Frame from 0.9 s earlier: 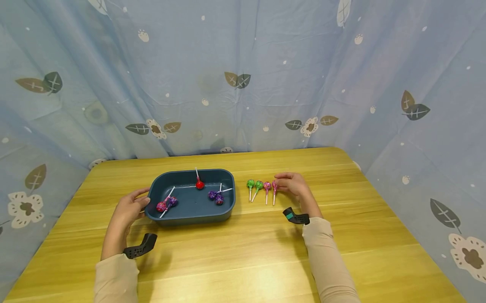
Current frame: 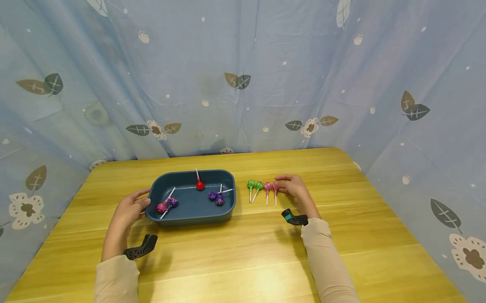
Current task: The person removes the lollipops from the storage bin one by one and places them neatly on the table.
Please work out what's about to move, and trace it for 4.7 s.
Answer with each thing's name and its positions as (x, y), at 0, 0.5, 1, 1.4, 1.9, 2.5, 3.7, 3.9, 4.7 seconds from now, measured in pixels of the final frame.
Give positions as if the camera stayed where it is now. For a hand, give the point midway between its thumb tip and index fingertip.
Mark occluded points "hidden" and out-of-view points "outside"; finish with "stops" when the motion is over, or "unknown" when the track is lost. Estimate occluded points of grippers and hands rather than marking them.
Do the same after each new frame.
right hand: (273, 181) (274, 181) (278, 176) (273, 174) (250, 175) (212, 178) (171, 195) (171, 199) (175, 198)

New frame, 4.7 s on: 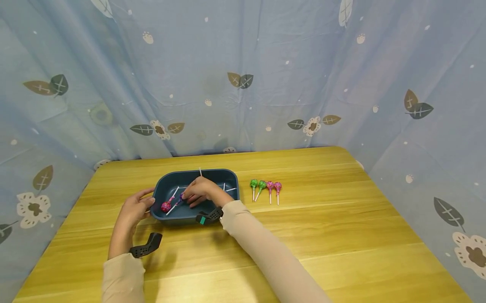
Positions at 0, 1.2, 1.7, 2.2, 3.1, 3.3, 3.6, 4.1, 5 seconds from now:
purple lollipop: (182, 198) (214, 193) (227, 192) (232, 188) (251, 187) (257, 188) (267, 188) (277, 186) (286, 193)
right hand: (179, 197) (213, 190) (227, 191) (233, 188) (251, 187) (258, 189) (267, 190) (277, 186) (285, 190)

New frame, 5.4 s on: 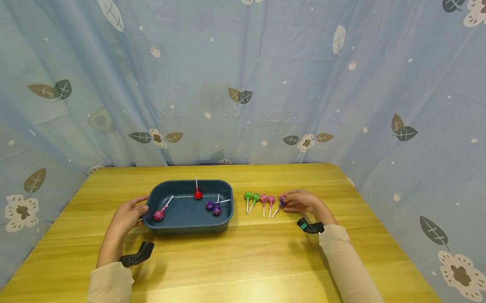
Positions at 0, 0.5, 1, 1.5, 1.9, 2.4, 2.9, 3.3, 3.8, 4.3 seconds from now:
right hand: (280, 199) (276, 197) (276, 196) (276, 198) (276, 196) (270, 191) (248, 191) (223, 190) (193, 197) (177, 201)

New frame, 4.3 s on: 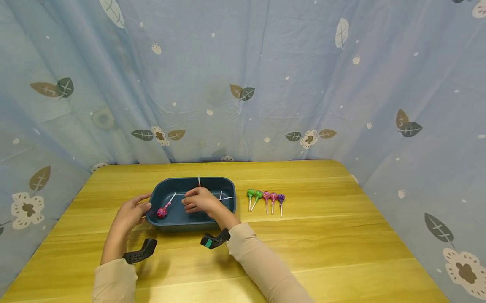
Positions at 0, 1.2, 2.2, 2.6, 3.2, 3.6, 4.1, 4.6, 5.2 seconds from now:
pink lollipop: (163, 212) (159, 215) (158, 215) (168, 209) (186, 200) (195, 196) (211, 194) (223, 191) (240, 192)
right hand: (180, 199) (158, 213) (156, 219) (163, 212) (181, 202) (192, 195) (208, 193) (220, 191) (238, 190)

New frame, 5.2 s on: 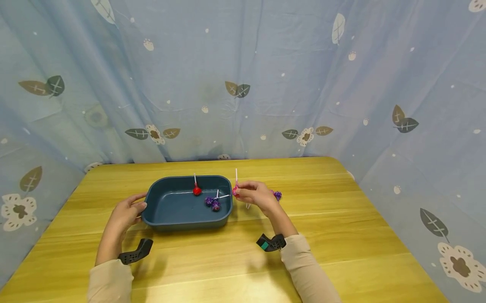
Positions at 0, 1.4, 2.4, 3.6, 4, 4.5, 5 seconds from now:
pink lollipop: (236, 190) (271, 181) (284, 186) (287, 196) stops
right hand: (235, 189) (270, 178) (284, 181) (283, 189) stops

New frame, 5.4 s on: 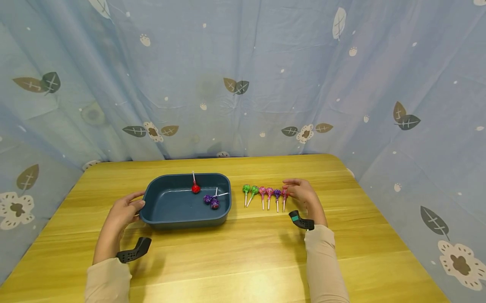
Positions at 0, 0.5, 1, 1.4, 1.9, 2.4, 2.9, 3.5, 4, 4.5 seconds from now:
red lollipop: (195, 188) (195, 188) (195, 188) (195, 188) (195, 188) (195, 188) (195, 188) (195, 188) (192, 190) (186, 198)
right hand: (284, 184) (284, 183) (283, 184) (284, 182) (273, 178) (242, 177) (206, 175) (196, 183) (193, 187) (187, 191)

